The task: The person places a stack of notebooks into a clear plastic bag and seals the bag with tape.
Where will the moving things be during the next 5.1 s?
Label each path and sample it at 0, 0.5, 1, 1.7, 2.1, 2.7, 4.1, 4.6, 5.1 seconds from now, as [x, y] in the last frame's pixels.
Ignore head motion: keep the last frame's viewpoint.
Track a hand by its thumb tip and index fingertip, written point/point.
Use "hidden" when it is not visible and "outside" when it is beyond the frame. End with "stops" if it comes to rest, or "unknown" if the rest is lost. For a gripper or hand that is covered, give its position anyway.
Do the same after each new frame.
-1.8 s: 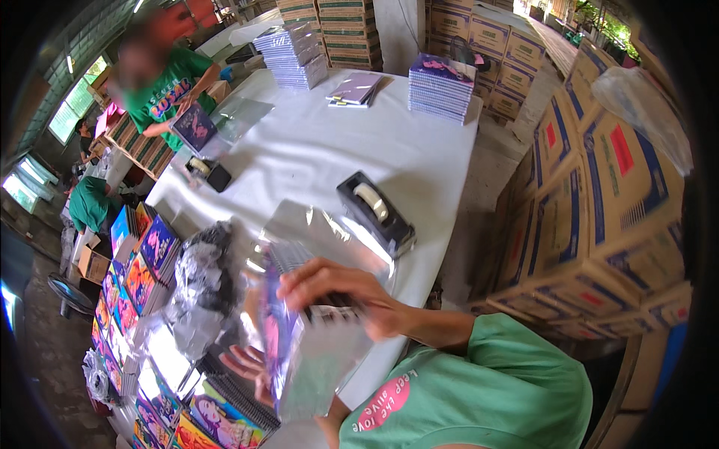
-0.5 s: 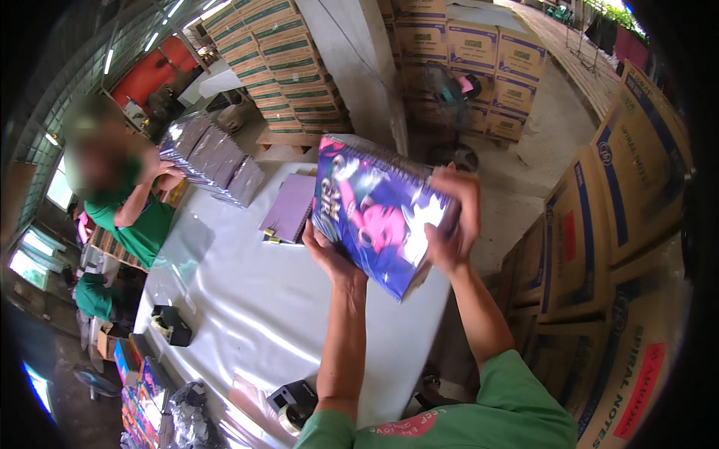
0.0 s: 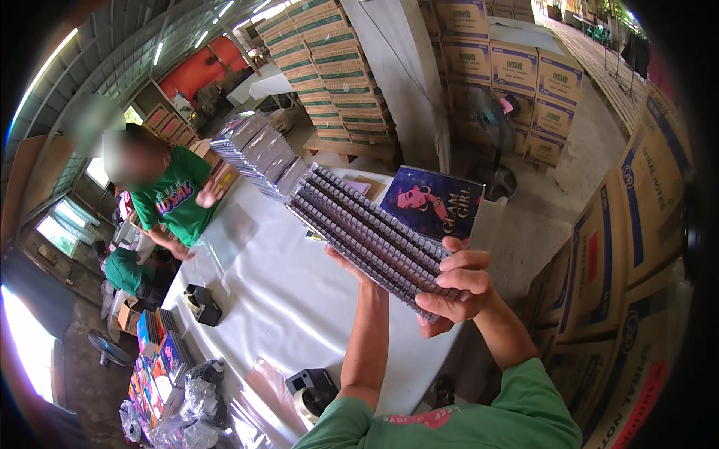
plastic-wrapped pack of notebooks: [376, 241] [372, 249] [362, 255] [360, 262] [343, 311] [303, 359] outside outside outside
left hand: [326, 242]/[343, 202] [320, 240]/[337, 198] [305, 252]/[323, 200] [312, 282]/[287, 222] [275, 314]/[282, 254] [251, 347]/[257, 299] outside outside outside
right hand: [418, 317]/[415, 311] [418, 324]/[420, 323] [414, 338]/[413, 330] [430, 308]/[451, 266] [391, 336]/[390, 303] [318, 411]/[311, 384] outside/[229, 439] outside outside

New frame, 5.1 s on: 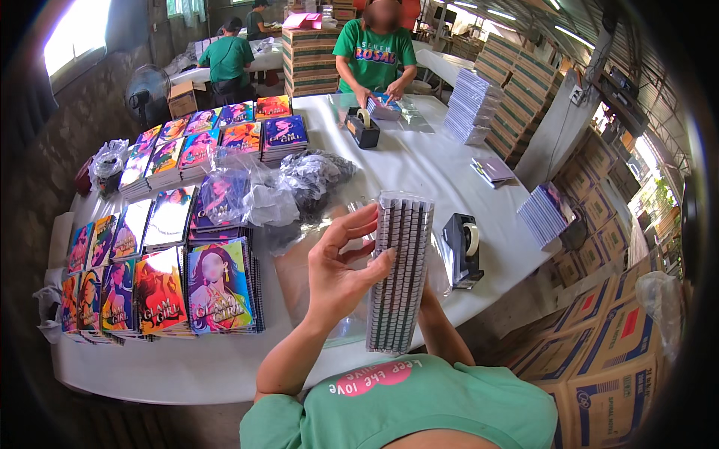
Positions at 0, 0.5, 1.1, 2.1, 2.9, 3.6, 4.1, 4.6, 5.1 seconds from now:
plastic-wrapped pack of notebooks: [399, 272] [400, 276] [406, 278] [374, 247] [388, 261] [429, 229] [441, 263] [445, 274] [455, 274]
left hand: [396, 254]/[373, 206] [411, 261]/[377, 210] [409, 252]/[390, 210] [297, 250]/[321, 222] [321, 246]/[354, 221] [352, 235]/[389, 206] [440, 241]/[435, 212] [453, 255]/[439, 227] [460, 262]/[436, 229]
right hand: [418, 240]/[381, 231] [424, 243]/[385, 235] [428, 246]/[391, 239] [411, 278]/[432, 232] [425, 284]/[430, 249] [452, 272]/[483, 216] [466, 234]/[427, 223] [467, 244]/[424, 235] unknown

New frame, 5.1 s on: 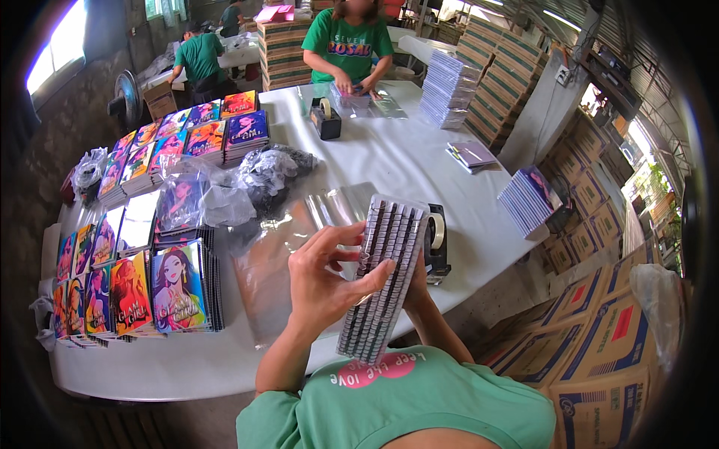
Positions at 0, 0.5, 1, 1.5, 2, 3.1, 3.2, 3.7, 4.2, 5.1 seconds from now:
plastic-wrapped pack of notebooks: [384, 277] [375, 262] [334, 288] [344, 291] [342, 293] [552, 185] [550, 187] [532, 195] [542, 183] [542, 183]
left hand: [388, 265]/[362, 227] [337, 244]/[325, 210] [288, 261]/[317, 242] [285, 261]/[316, 240] [287, 262]/[316, 244] [542, 164]/[531, 171] [537, 172]/[522, 174] [511, 185]/[502, 180] [271, 352]/[258, 339] [86, 417]/[82, 387]

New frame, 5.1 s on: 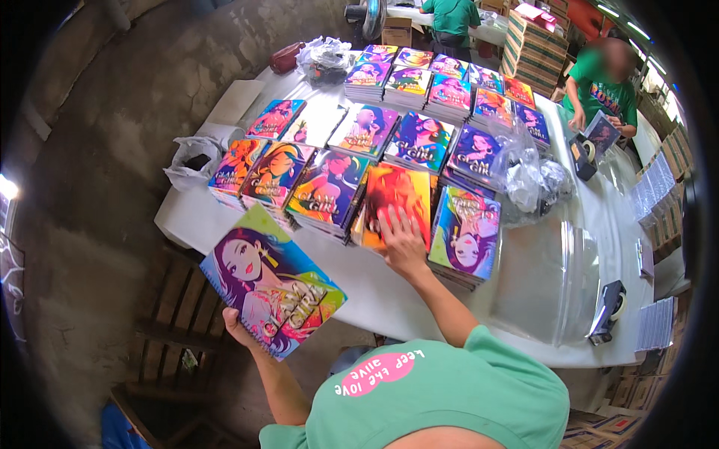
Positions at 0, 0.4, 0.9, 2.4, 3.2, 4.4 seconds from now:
stack of assorted colorful spiral notebooks: [273, 281] [305, 264] [248, 265] [197, 250] [213, 237] [256, 205]
left hand: [231, 308]/[251, 270] [257, 269]/[275, 241] [211, 279]/[232, 261] [198, 255]/[211, 241] [193, 262]/[206, 243] [217, 225]/[237, 205]
right hand: [383, 246]/[384, 213] [336, 213]/[315, 203] [285, 241]/[274, 219] [209, 185]/[202, 183] [216, 195]/[213, 179] [304, 112]/[304, 107]

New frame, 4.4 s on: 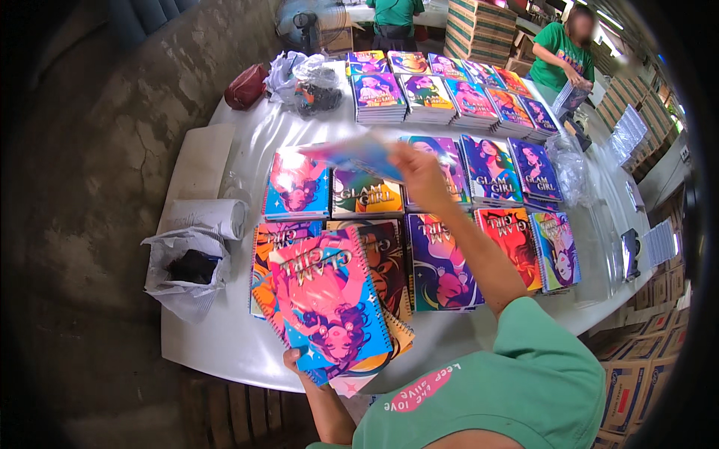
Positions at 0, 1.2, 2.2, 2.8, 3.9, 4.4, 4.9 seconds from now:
stack of assorted colorful spiral notebooks: [331, 305] hidden hidden hidden [608, 261] [605, 252] [589, 244]
clear plastic wrapping sheet: [595, 249] [595, 249] [595, 249] [595, 249] [595, 249] [595, 249] [579, 260]
right hand: [390, 166]/[381, 157] [475, 196]/[472, 171] [540, 191]/[538, 179] [611, 243]/[621, 229] [610, 273]/[611, 245] [611, 263]/[609, 243] [597, 241]/[590, 245]

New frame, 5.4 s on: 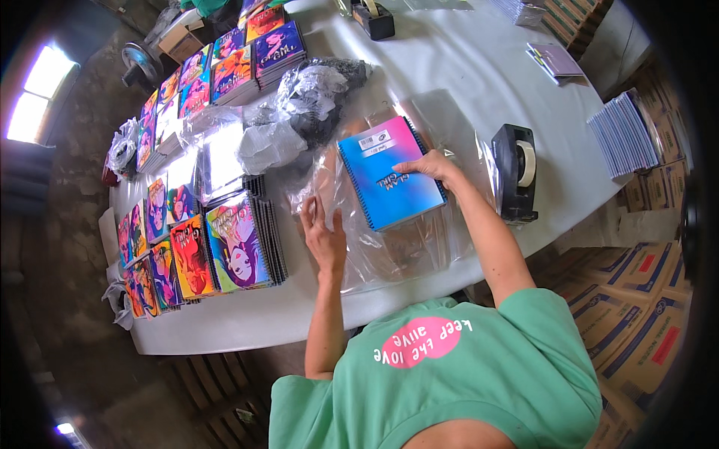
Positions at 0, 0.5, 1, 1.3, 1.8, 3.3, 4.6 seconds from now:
clear plastic wrapping sheet: [388, 200] [396, 196] [402, 195] [399, 197] [407, 198] [400, 185] [413, 182]
left hand: [337, 214]/[316, 194] [362, 199]/[327, 153] [420, 195]/[369, 145] [384, 195]/[363, 156] [405, 209]/[380, 165] [409, 210]/[425, 150] [412, 214]/[405, 170]
right hand: [396, 170]/[406, 168] [396, 174]/[404, 168] [391, 170]/[425, 145] [396, 171]/[426, 146] [463, 182]/[484, 166] [419, 197]/[430, 166] [434, 114]/[449, 87]

